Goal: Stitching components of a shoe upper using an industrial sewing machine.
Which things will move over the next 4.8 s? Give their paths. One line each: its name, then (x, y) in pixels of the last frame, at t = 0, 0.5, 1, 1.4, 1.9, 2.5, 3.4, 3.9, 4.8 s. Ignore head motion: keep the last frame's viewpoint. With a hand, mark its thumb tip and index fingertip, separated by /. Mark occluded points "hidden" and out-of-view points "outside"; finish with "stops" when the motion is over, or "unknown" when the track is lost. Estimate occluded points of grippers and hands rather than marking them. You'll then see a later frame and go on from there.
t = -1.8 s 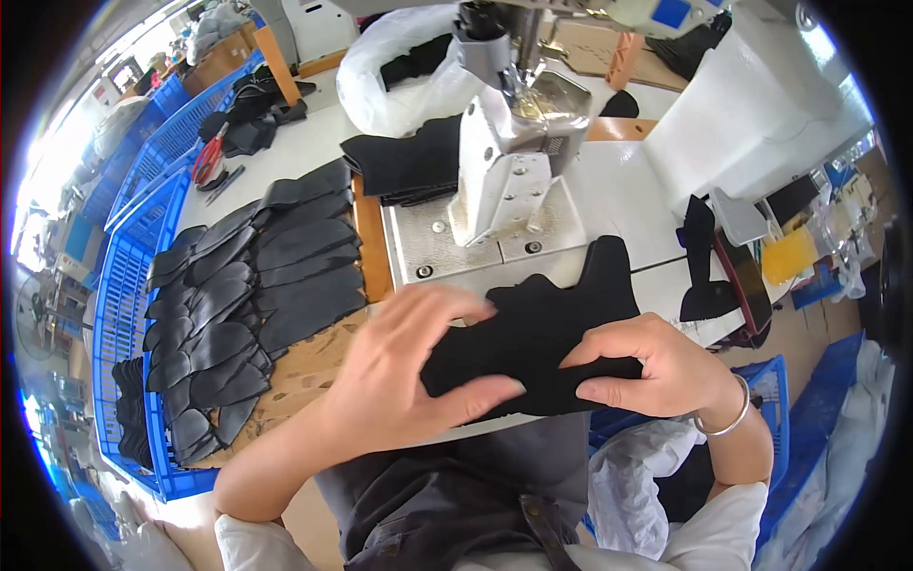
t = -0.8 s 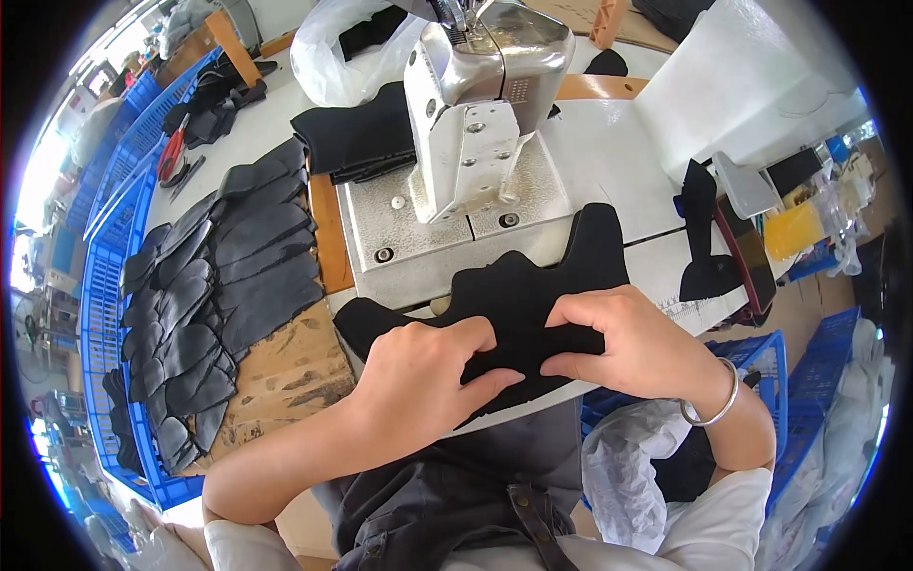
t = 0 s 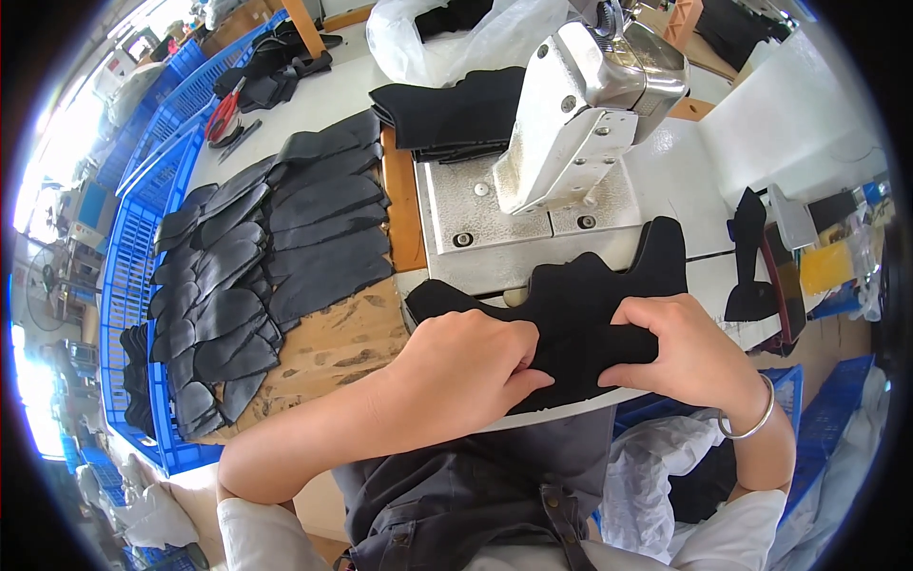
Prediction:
black fabric shoe upper panel: (582, 308) (582, 308) (582, 308) (582, 308) (582, 321) (321, 89) (468, 98) stops
dark curved reinforcement piece: (576, 353) (598, 337) (606, 342) (608, 340) (581, 358) (305, 106) hidden hidden hidden
left hand: (548, 384)/(506, 369) (549, 443)/(603, 362) (543, 438)/(605, 377) (541, 438)/(609, 378) (539, 430)/(516, 346) (284, 161)/(278, 78) (233, 309)/(223, 291) (227, 333)/(213, 304) (201, 302)/(186, 297)
right hand: (608, 383)/(621, 330) (641, 340)/(658, 324) (646, 338)/(660, 331) (649, 354)/(658, 303) (652, 353)/(645, 312) (645, 359)/(631, 340) (585, 399)/(562, 389) (581, 399)/(555, 388) (264, 356)/(252, 324)

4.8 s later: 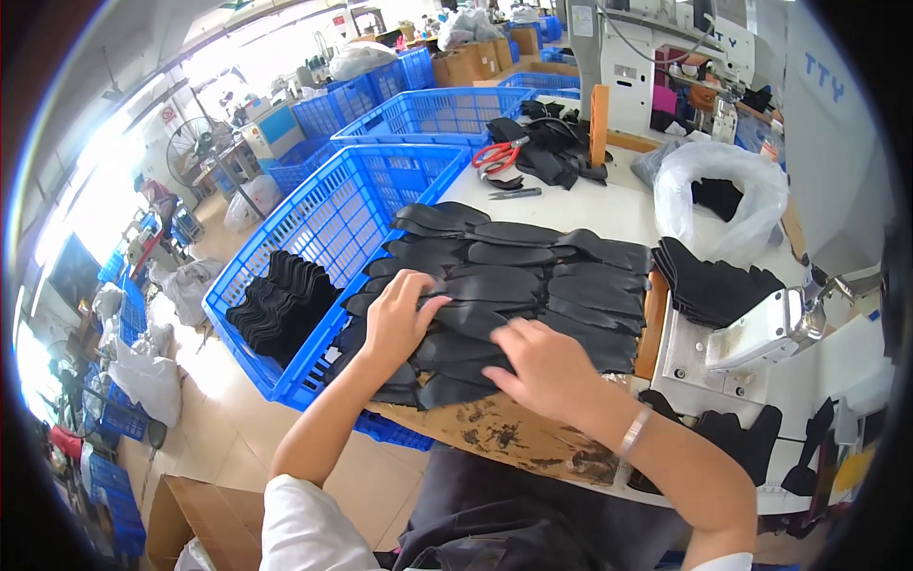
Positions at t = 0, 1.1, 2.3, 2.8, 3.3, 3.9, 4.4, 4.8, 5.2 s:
dark curved reinforcement piece: hidden (476, 301) (590, 442) (745, 440) (749, 476) (731, 484) (728, 478) (717, 464) (710, 469)
dark curved reinforcement piece: hidden (457, 309) (550, 417) (522, 424) (513, 413) (559, 381) (562, 391) stops
left hand: (439, 302)/(429, 289) (418, 341)/(421, 316) (535, 443)/(533, 452) (486, 436)/(500, 420) (492, 422)/(510, 402) (548, 396)/(548, 380) (688, 485)/(691, 460) (698, 460)/(685, 456) (683, 485)/(683, 455)
right hand: (495, 379)/(503, 351) (507, 294)/(517, 299) (560, 485)/(566, 476) (730, 453)/(744, 441) (742, 488)/(803, 448) (725, 507)/(770, 450) (740, 479)/(778, 419) (727, 484)/(738, 470) (719, 487)/(736, 471)

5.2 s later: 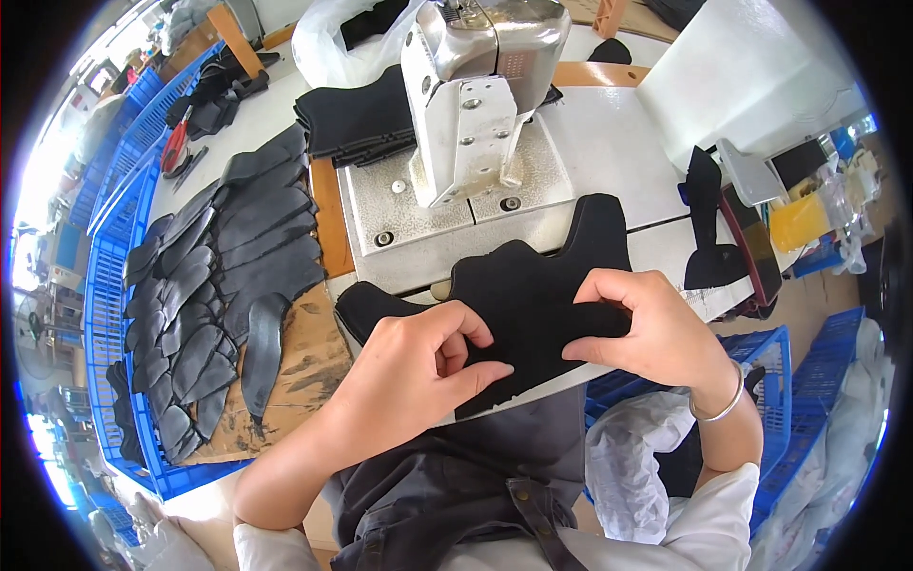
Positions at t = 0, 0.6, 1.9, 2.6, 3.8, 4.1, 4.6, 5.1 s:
black fabric shoe upper panel: (519, 293) (519, 293) (519, 293) (519, 293) (202, 131) (377, 95) (369, 106) (369, 106)
dark curved reinforcement piece: (535, 335) (535, 341) (513, 341) (545, 335) (182, 155) hidden hidden hidden
dark curved reinforcement piece: (262, 355) (262, 355) (262, 355) (262, 355) (262, 355) (264, 345) (266, 328) (278, 405)
left hand: (499, 378)/(474, 338) (496, 381)/(478, 332) (476, 380)/(453, 355) (504, 435)/(557, 364) (179, 205)/(178, 155) (403, 141)/(413, 88) (297, 334)/(262, 328) (281, 413)/(261, 381)
right hand: (571, 351)/(588, 317) (566, 357)/(590, 320) (550, 367)/(565, 291) (594, 322)/(619, 318) (587, 361)/(585, 322) (543, 390)/(526, 369) (519, 405)/(502, 394) (422, 467)/(417, 398)

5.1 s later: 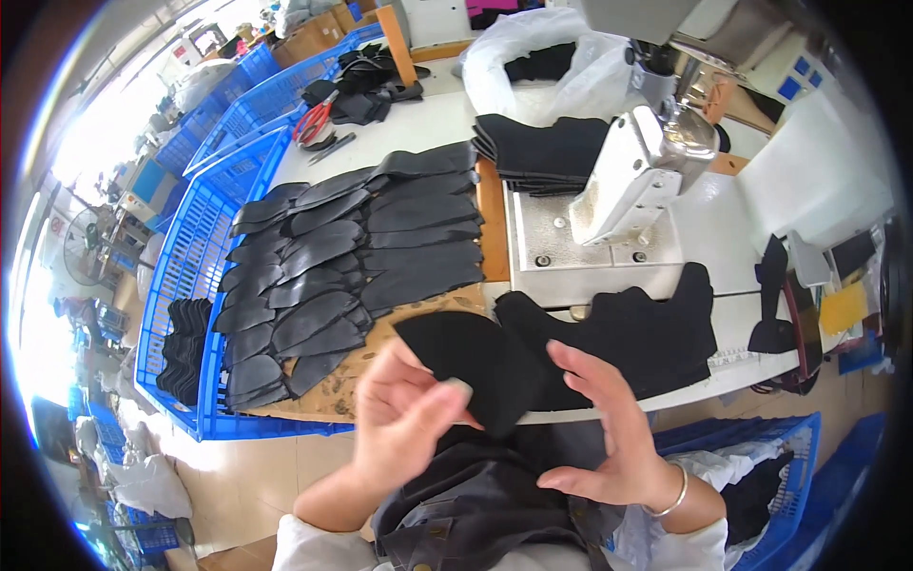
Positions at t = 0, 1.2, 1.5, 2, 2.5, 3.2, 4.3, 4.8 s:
black fabric shoe upper panel: (621, 340) (621, 340) (621, 340) (621, 340) (621, 340) (621, 340) (621, 340) (435, 89)
dark curved reinforcement piece: (471, 364) (631, 362) (630, 363) (615, 362) (615, 361) (646, 363) (643, 363) (423, 98)
left hand: (452, 376)/(437, 346) (614, 391)/(565, 386) (613, 392)/(566, 386) (590, 387)/(560, 380) (568, 397)/(550, 375) (590, 445)/(641, 387) (617, 434)/(649, 356) (384, 148)/(401, 83)
right hand: (545, 446)/(566, 384) (647, 385)/(662, 354) (647, 386)/(660, 356) (641, 392)/(661, 354) (641, 391)/(661, 356) (674, 358)/(691, 358) (688, 371)/(682, 346) (645, 389)/(642, 346)

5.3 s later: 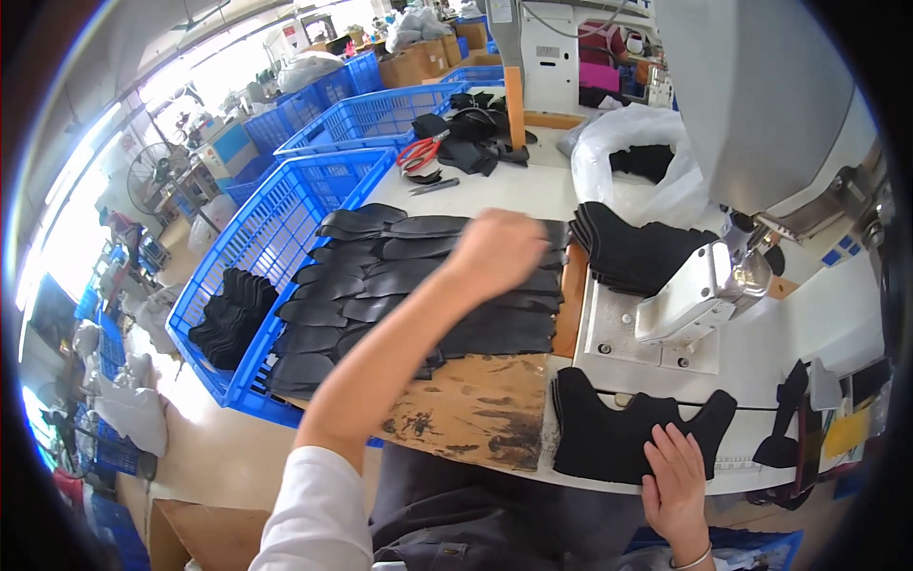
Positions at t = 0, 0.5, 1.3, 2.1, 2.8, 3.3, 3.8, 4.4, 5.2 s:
dark curved reinforcement piece: hidden hidden (316, 262) (195, 302) (522, 381) (552, 434) (581, 528) (578, 511) (646, 455)
dark curved reinforcement piece: hidden hidden (305, 271) (199, 306) (459, 365) stops
dark curved reinforcement piece: hidden hidden (318, 253) (202, 300) (496, 359) stops
left hand: (544, 249)/(540, 236) (427, 290)/(420, 268) (401, 239)/(389, 236) (167, 291)/(173, 289) (532, 434)/(541, 411) (501, 430)/(511, 392) (485, 379)/(501, 357) (558, 508)/(575, 460) (626, 457)/(592, 447)
right hand: (649, 482)/(652, 450) (653, 477)/(654, 447) (621, 460)/(626, 418) (575, 487)/(573, 450) (587, 489)/(589, 445) (583, 471)/(583, 458) (585, 524)/(597, 512) (617, 533)/(608, 500) (667, 472)/(678, 463)

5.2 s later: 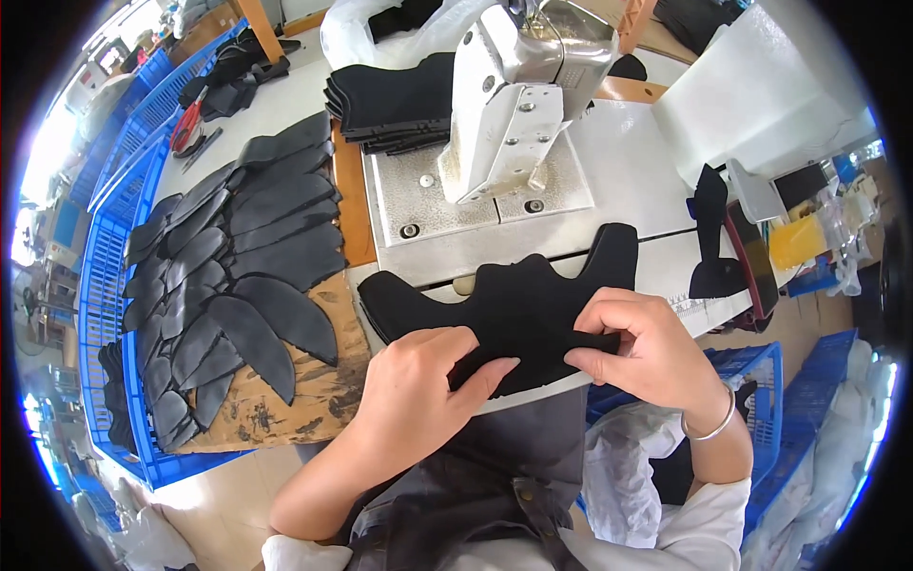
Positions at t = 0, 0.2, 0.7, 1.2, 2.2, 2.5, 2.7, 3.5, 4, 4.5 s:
dark curved reinforcement piece: (531, 350) (530, 345) (538, 351) (541, 352) (523, 356) (521, 354) (544, 347) (551, 343) (554, 340) (542, 343)
left hand: (504, 362)/(451, 369) (503, 358)/(447, 362) (519, 370)/(461, 373) (520, 374)/(466, 376) (484, 373)/(447, 372) (479, 382)/(456, 370) (491, 418)/(514, 348) (515, 428)/(553, 370) (509, 419)/(552, 365) (541, 406)/(510, 321)
right hand: (573, 360)/(585, 342) (570, 360)/(582, 343) (572, 369)/(586, 343) (573, 371)/(590, 345) (559, 379)/(595, 337) (559, 377)/(591, 334) (550, 376)/(583, 331) (596, 342)/(622, 345) (606, 339)/(637, 332) (599, 351)/(585, 314)

